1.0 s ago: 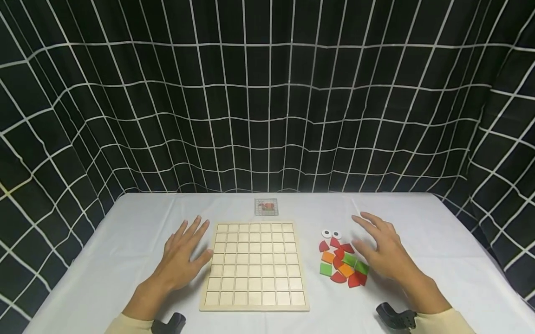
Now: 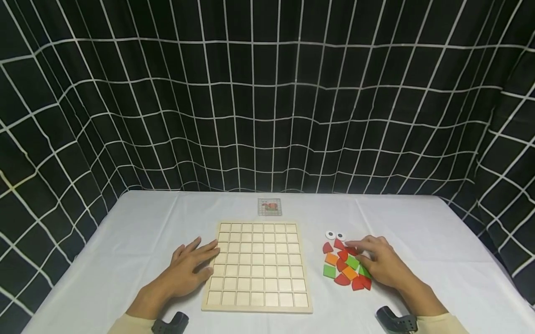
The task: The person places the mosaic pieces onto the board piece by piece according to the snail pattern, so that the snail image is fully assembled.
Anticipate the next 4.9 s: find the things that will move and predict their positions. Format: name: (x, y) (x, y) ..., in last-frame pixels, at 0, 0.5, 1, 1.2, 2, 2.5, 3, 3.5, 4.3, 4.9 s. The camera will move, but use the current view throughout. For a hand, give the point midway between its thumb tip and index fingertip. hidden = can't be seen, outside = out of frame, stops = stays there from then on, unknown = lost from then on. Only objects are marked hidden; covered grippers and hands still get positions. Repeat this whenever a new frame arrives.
red quarter-circle tile: (352, 250) (356, 254) (360, 254) (359, 252) (361, 250) (361, 249) (356, 240) (312, 233) (283, 245) (281, 247)
right hand: (354, 244) (358, 243) (359, 243) (359, 245) (359, 243) (360, 243) (354, 234) (316, 229) (290, 239) (290, 239)

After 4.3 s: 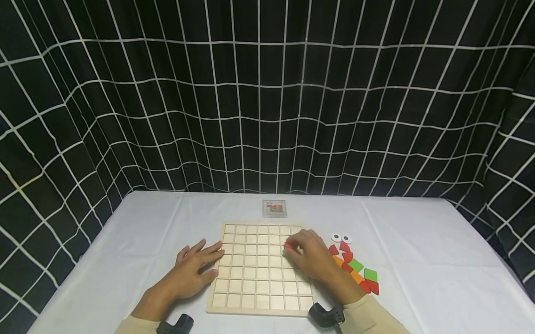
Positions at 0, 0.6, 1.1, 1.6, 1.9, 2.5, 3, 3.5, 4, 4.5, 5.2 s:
red quarter-circle tile: (348, 257) (348, 257) (348, 257) (348, 257) (348, 257) (351, 253) (357, 253) (349, 249) (311, 257) (289, 261) (287, 261)
right hand: (295, 241) (295, 241) (304, 234) (339, 231) (350, 240) (352, 244) (357, 246) (348, 241) (315, 250) (296, 253) (299, 253)

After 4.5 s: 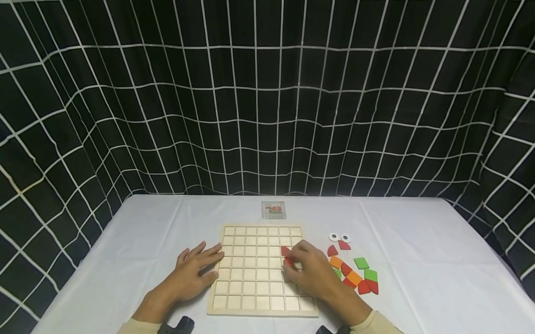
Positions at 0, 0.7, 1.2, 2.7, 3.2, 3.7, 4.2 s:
right hand: (296, 254) (299, 254) (298, 255) (361, 240) (354, 256) (355, 262) (356, 260)

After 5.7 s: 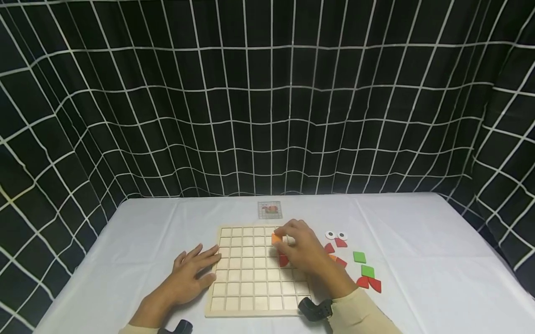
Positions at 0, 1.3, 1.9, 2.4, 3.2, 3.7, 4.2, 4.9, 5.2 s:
orange square tile: (277, 239) (271, 250) stops
orange square tile: (333, 258) (333, 258) (333, 258) (333, 258) (331, 258) (331, 258) (331, 259) (304, 244) (282, 246)
right hand: (286, 233) (287, 235) (322, 233) (334, 246) (337, 248) (337, 251) (337, 251) (312, 238) (293, 240)

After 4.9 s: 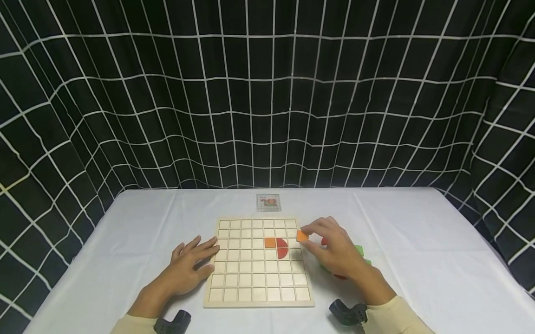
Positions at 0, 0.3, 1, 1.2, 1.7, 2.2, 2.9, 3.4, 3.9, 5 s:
orange square tile: (303, 237) (281, 238) (272, 250) stops
red quarter-circle tile: (341, 256) (341, 256) (341, 256) (341, 256) (341, 256) (341, 256) (341, 256) (340, 253) (332, 243) (268, 230)
right hand: (311, 230) (292, 232) (280, 242) (280, 244) (281, 244) (299, 230) (342, 240) (342, 244) (338, 237) (278, 223)

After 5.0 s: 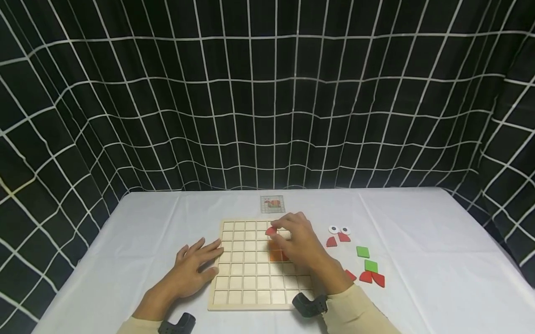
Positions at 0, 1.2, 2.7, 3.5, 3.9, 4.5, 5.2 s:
red quarter-circle tile: (272, 232) (262, 246) stops
red quarter-circle tile: (350, 276) (350, 276) (350, 276) (345, 271) (344, 266) (305, 251) (264, 251)
right hand: (282, 225) (275, 235) (345, 253) (347, 261) (346, 257) (313, 247) (275, 243)

